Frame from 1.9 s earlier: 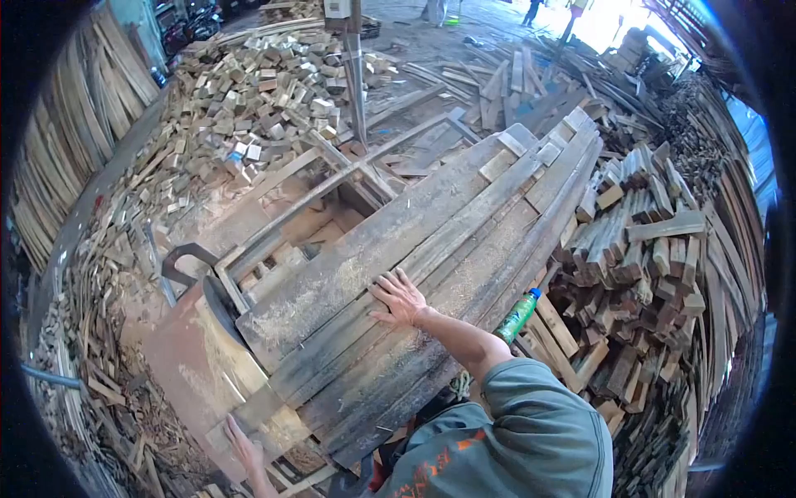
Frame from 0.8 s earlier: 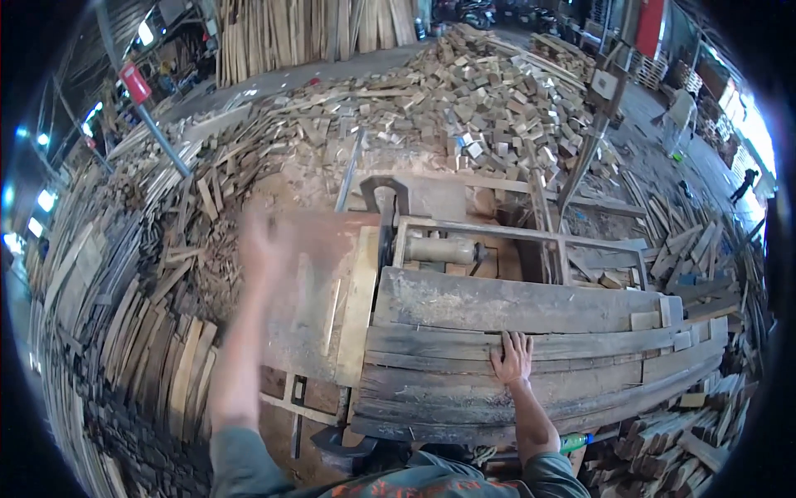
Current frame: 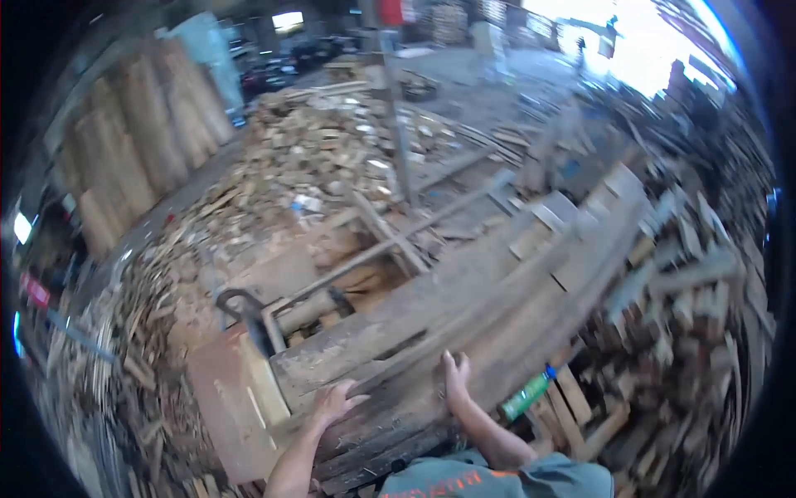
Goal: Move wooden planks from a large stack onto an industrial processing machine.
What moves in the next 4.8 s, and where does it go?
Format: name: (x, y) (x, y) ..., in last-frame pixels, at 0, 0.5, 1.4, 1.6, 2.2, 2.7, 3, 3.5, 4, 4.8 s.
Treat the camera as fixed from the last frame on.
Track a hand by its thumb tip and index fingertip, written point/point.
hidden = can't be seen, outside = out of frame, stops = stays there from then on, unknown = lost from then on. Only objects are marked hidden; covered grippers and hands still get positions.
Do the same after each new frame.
long weathered grey plank: (460, 326) (508, 320) (603, 145) (602, 160) hidden hidden hidden hidden hidden hidden
left hand: (369, 401)/(355, 387) (402, 426)/(388, 421) (390, 378)/(378, 366) (350, 424)/(341, 421) (345, 478)/(331, 472) outside outside outside outside outside
right hand: (444, 354)/(447, 353) (437, 427)/(425, 424) (575, 183)/(579, 182) (471, 300)/(468, 301) (378, 462)/(373, 459) outside outside outside outside unknown

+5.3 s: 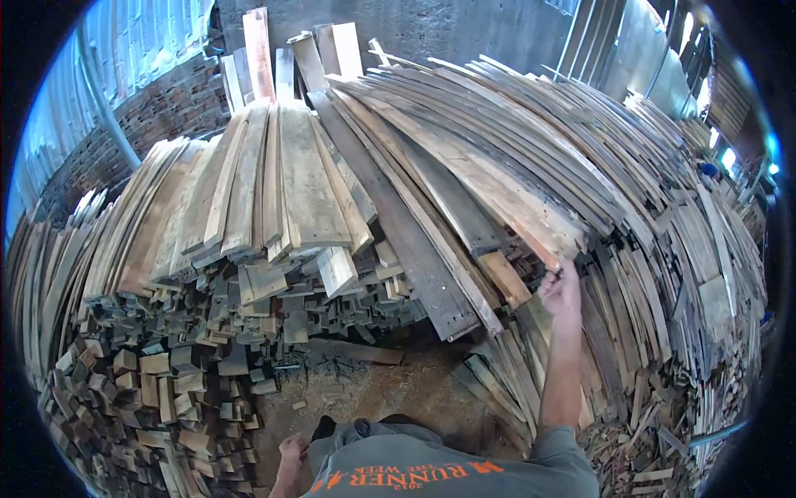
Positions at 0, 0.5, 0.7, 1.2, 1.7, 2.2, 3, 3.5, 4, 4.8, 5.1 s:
tan plank with reddish end: (466, 177) (476, 177) (476, 186) (486, 191) stops
dark grey plank with white flecks: (495, 164) (495, 164) (495, 164) (503, 167) (502, 166) (500, 165) (476, 182) (454, 177) stops
left hand: (298, 436)/(300, 439) (295, 417)/(295, 422) (291, 425)/(296, 429) (291, 419)/(298, 423) (299, 415)/(303, 418) (312, 422)/(310, 418) (310, 413)/(310, 412) (295, 427)/(302, 428) (321, 394)/(319, 394) (449, 302)/(434, 275) (482, 299)/(452, 271)
right hand: (562, 255)/(558, 267) (565, 259)/(558, 269) (563, 273)/(553, 292) (588, 234)/(584, 241) (587, 228)/(585, 232) (593, 227)/(589, 228) (571, 260)/(558, 261) (555, 264)/(559, 257) (581, 331)/(581, 330) (636, 296)/(630, 300) (655, 253)/(643, 256)

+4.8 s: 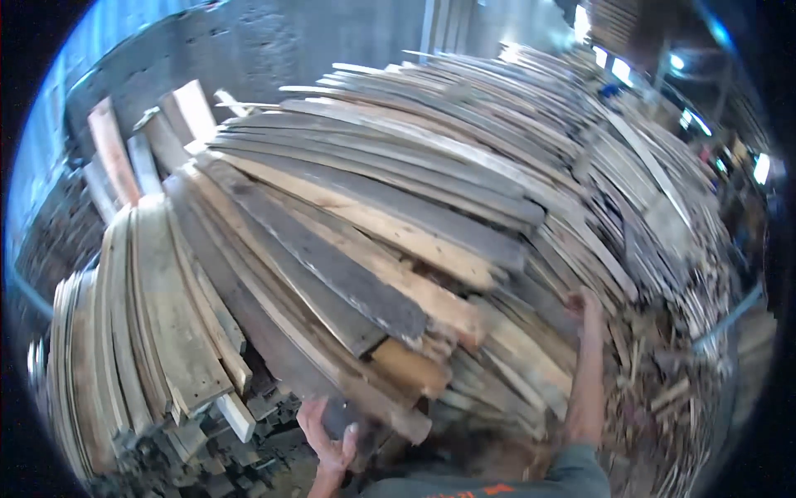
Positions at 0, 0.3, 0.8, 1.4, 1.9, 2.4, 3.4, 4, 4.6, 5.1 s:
long pale plank with nail holes: (479, 159) (479, 159) (465, 127) (327, 326) (454, 419) outside outside outside hidden hidden
left hand: (354, 425)/(324, 404) (390, 409)/(345, 384) (397, 398)/(353, 374) (368, 440)/(343, 408) (330, 436)/(369, 432) outside outside unknown
right hand: (582, 288)/(576, 292) (588, 221)/(574, 229) (592, 211)/(591, 220) (504, 424)/(510, 402) unknown

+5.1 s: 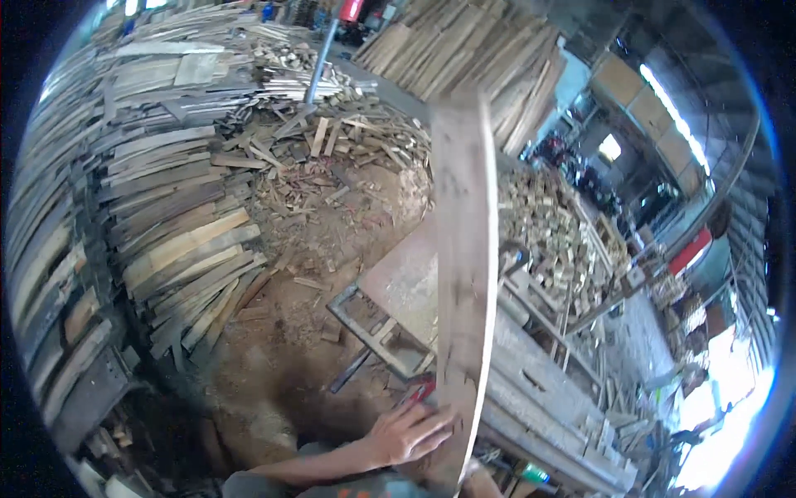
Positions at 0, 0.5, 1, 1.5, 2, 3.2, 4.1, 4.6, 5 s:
long pale plank with nail holes: (465, 311) (381, 339) (418, 402) (479, 382) (506, 371) (500, 376) (538, 412) stops
sliding saw table: (516, 380) (516, 380) (516, 380) (516, 380) (540, 356) (537, 358) (537, 389) stops
left hand: (447, 435)/(455, 411) (393, 410)/(392, 395) (378, 430)/(372, 415) (445, 408)/(443, 384) (429, 390)/(423, 379) (425, 387)/(418, 378) (442, 375)/(424, 369) stops
right hand: (472, 415)/(462, 425) (452, 425)/(448, 438) (463, 417)/(470, 430) (526, 400)/(527, 409) (533, 380)/(534, 388) (523, 380)/(523, 388) (513, 380)/(511, 390) (512, 380)/(511, 391) (506, 380)/(507, 388)

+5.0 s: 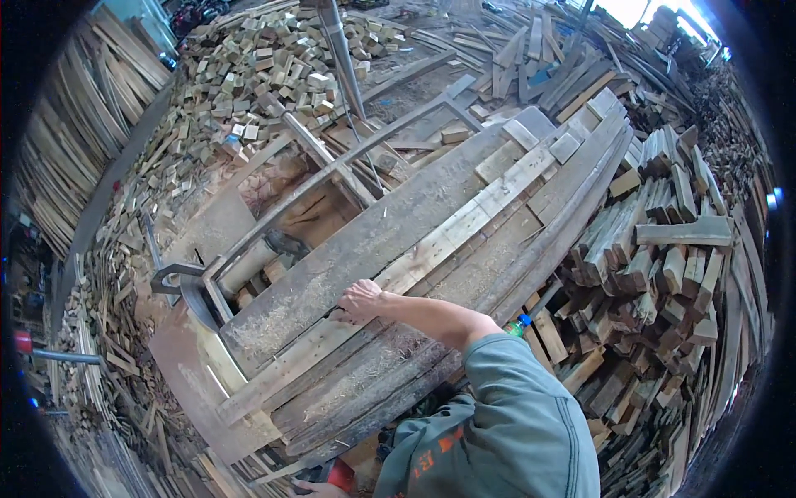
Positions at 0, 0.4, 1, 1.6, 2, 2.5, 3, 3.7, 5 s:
long pale plank with nail holes: (417, 261) (398, 274) (399, 272) (369, 300) (330, 327) (332, 324) (330, 325) (323, 313) (324, 312)
sliding saw table: (361, 311) (340, 326) (343, 324) (327, 354) (291, 385) (296, 385) (290, 378) (297, 344) (300, 345)
left hand: (294, 482)/(289, 489) (298, 485)/(293, 492) (299, 480)/(290, 484) (303, 479)/(297, 482) (307, 477)/(296, 484) (319, 469)/(303, 478) (316, 471)/(303, 478) (313, 452)/(292, 465) (315, 439)/(292, 453)
right hand: (337, 320)/(353, 307) (337, 319)/(357, 307) (344, 312)/(363, 300) (357, 303)/(375, 296) (338, 328)/(328, 304) (346, 323)/(340, 294) (346, 320)/(341, 298) (337, 312)/(336, 290) (332, 309)/(328, 290)

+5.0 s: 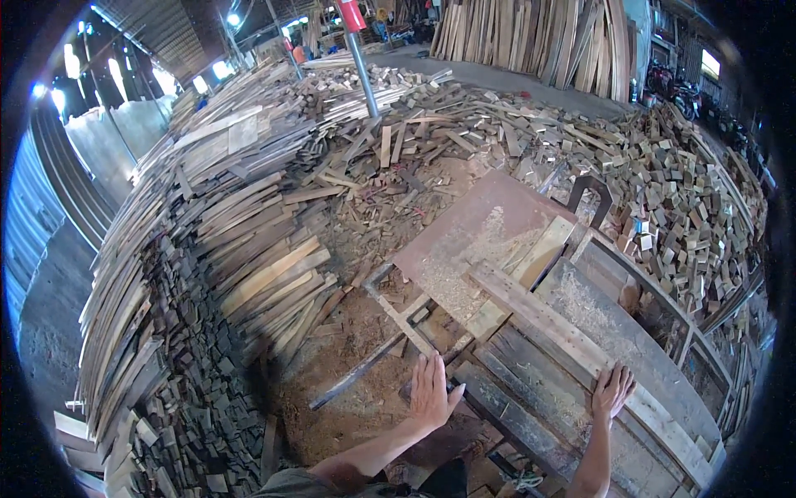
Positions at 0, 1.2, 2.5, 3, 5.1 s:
long pale plank with nail holes: (597, 367) (604, 382) (612, 405) (617, 413) hidden
short pale wood offcut: hidden (493, 286) (474, 132) hidden hidden
sliding saw table: (553, 349) (563, 358) (540, 397) stops
left hand: (462, 388)/(436, 358) (451, 387)/(435, 356) (442, 154)/(428, 138) (548, 368)/(559, 341) (696, 458)/(708, 431)
right hand: (606, 374)/(622, 364) (597, 378)/(613, 368) (602, 394)/(613, 386) (599, 398)/(609, 391) unknown

